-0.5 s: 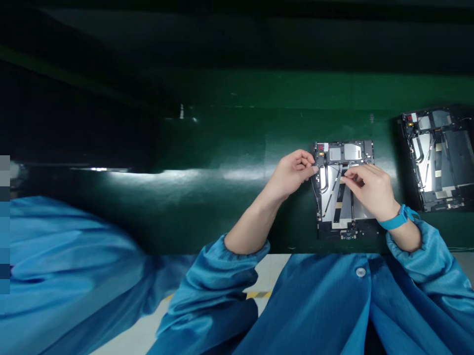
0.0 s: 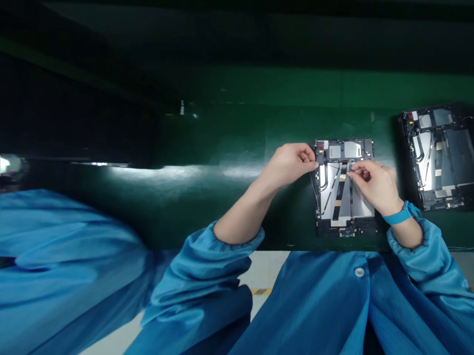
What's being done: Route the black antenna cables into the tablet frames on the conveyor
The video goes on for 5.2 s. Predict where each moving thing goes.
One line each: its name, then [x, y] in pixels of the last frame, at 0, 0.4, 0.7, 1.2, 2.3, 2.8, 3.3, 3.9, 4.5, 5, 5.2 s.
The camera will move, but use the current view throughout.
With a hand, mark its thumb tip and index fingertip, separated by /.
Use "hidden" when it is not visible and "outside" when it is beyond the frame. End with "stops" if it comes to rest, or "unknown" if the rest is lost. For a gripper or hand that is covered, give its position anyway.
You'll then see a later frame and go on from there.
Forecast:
open black tablet frame: [345, 187] [345, 187] [347, 187] [344, 187] [330, 194] stops
thin black antenna cable: [328, 164] [333, 165] [336, 164] [344, 160] [341, 170] [342, 170] [351, 169] [355, 166] [359, 165] [355, 163] [353, 163]
left hand: [315, 167]/[313, 165] [318, 160]/[315, 166] [314, 155]/[312, 166] [331, 177]/[331, 172] [334, 183]/[330, 176] [332, 195]/[339, 176] [344, 167]/[345, 171] [346, 165]/[346, 170] [354, 168]/[357, 166] [348, 162]/[347, 166] [347, 163]/[347, 166]
right hand: [351, 174]/[350, 172] [354, 174]/[352, 171] [354, 173]/[353, 170] [359, 161]/[349, 158] [351, 173]/[349, 167] [356, 170]/[358, 165] [358, 169]/[362, 161] [362, 165]/[367, 160] [361, 165]/[370, 160] [355, 166]/[358, 156] [353, 167]/[358, 156]

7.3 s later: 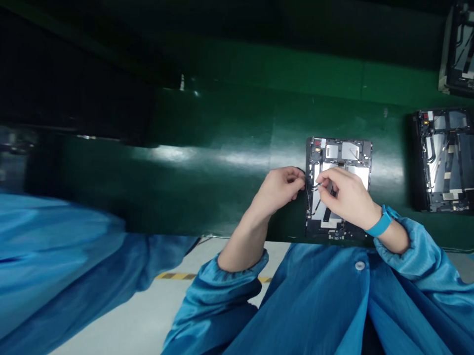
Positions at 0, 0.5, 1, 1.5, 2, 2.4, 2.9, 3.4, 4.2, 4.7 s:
open black tablet frame: [338, 189] [338, 188] [340, 188] [339, 188] [339, 188] [338, 189] [338, 188] [339, 189] [293, 183] [265, 179]
thin black antenna cable: [310, 181] [308, 191] [308, 195] [308, 191] [308, 185] [308, 182] [309, 172] [312, 162] hidden hidden
left hand: [302, 185]/[305, 183] [303, 187]/[303, 189] [308, 205]/[305, 188] [312, 206]/[304, 190] [312, 195]/[303, 187] [311, 193]/[301, 187] [310, 182]/[301, 179] [310, 175]/[298, 168] unknown
right hand: [323, 188]/[315, 186] [308, 195]/[310, 193] [318, 193]/[314, 199] [311, 183]/[308, 192] [314, 178]/[309, 185] [314, 175]/[307, 184] [316, 166]/[309, 173] [319, 156]/[312, 157] [351, 163]/[350, 149] [336, 190]/[342, 156]

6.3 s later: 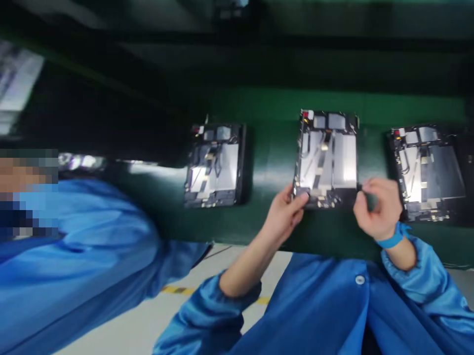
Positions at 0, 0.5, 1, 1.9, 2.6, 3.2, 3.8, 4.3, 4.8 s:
open black tablet frame: [327, 160] [323, 215] [323, 214] [325, 215] [326, 215] [328, 212] [329, 215] [326, 220] [331, 217]
thin black antenna cable: hidden hidden [310, 192] [312, 188] [318, 184] [316, 186] [327, 186] [334, 182] [342, 182]
left hand: [313, 192]/[303, 192] [307, 191]/[304, 194] [306, 181]/[306, 184] [313, 191]/[309, 184] [314, 190]/[307, 184] [314, 190]/[308, 184] [314, 180]/[312, 185] [314, 176]/[311, 182] [328, 200]/[332, 190]
right hand: [358, 194]/[356, 190] [345, 161]/[354, 160] [334, 157]/[344, 162] [339, 183]/[338, 189] [339, 182]/[335, 188] [335, 196]/[332, 202] [339, 197]/[335, 202] [345, 192]/[343, 193] [354, 185]/[347, 184]

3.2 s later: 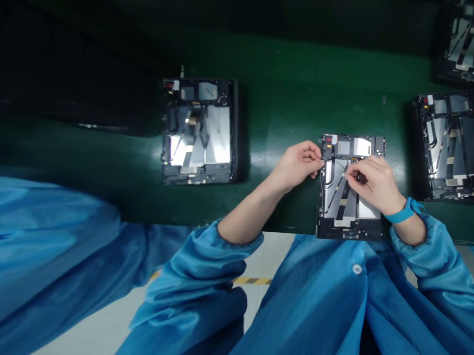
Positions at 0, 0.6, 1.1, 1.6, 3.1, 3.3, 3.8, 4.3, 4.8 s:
thin black antenna cable: [330, 161] [342, 161] [350, 157] [357, 157] [382, 158] [386, 157] [383, 154] [378, 155] [378, 155]
left hand: [325, 165]/[319, 158] [325, 154]/[325, 159] [326, 150]/[326, 155] [342, 177]/[345, 167] [369, 153]/[368, 159] [379, 158]/[382, 157] [375, 154]/[373, 159] [371, 153]/[368, 159] [371, 153]/[368, 159]
right hand: [351, 172]/[348, 178] [355, 174]/[351, 178] [363, 168]/[361, 169] [371, 161]/[363, 160] [385, 159]/[392, 161] [387, 154]/[397, 157] [383, 152]/[394, 146] [375, 159]/[384, 153] [377, 159]/[384, 153]

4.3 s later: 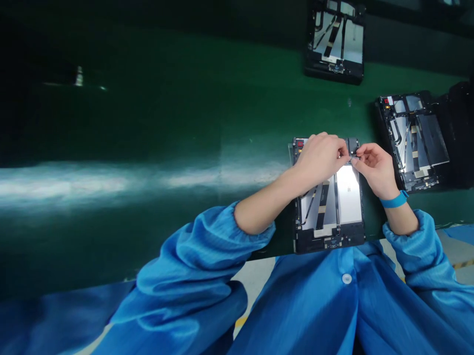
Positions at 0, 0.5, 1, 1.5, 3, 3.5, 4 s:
thin black antenna cable: [352, 157] [352, 156] [352, 156] [295, 175] [296, 192] [295, 187] [295, 173]
left hand: [344, 155]/[343, 162] [345, 156]/[343, 162] [345, 156]/[344, 161] [291, 175]/[291, 178] [300, 203]/[289, 198] [298, 200]/[284, 194] [295, 189]/[282, 178]
right hand: [349, 161]/[357, 154] [351, 161]/[357, 154] [350, 160]/[357, 153] [342, 171]/[340, 169] [304, 183]/[301, 194] [304, 179]/[299, 189] [305, 165]/[298, 171]

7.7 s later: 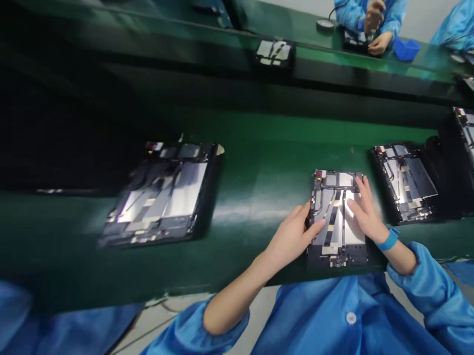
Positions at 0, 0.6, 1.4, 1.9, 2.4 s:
open black tablet frame: [338, 219] [335, 230] hidden hidden [340, 223]
right hand: [348, 199]/[355, 177] [324, 173]/[335, 179] [323, 182]/[321, 180] unknown

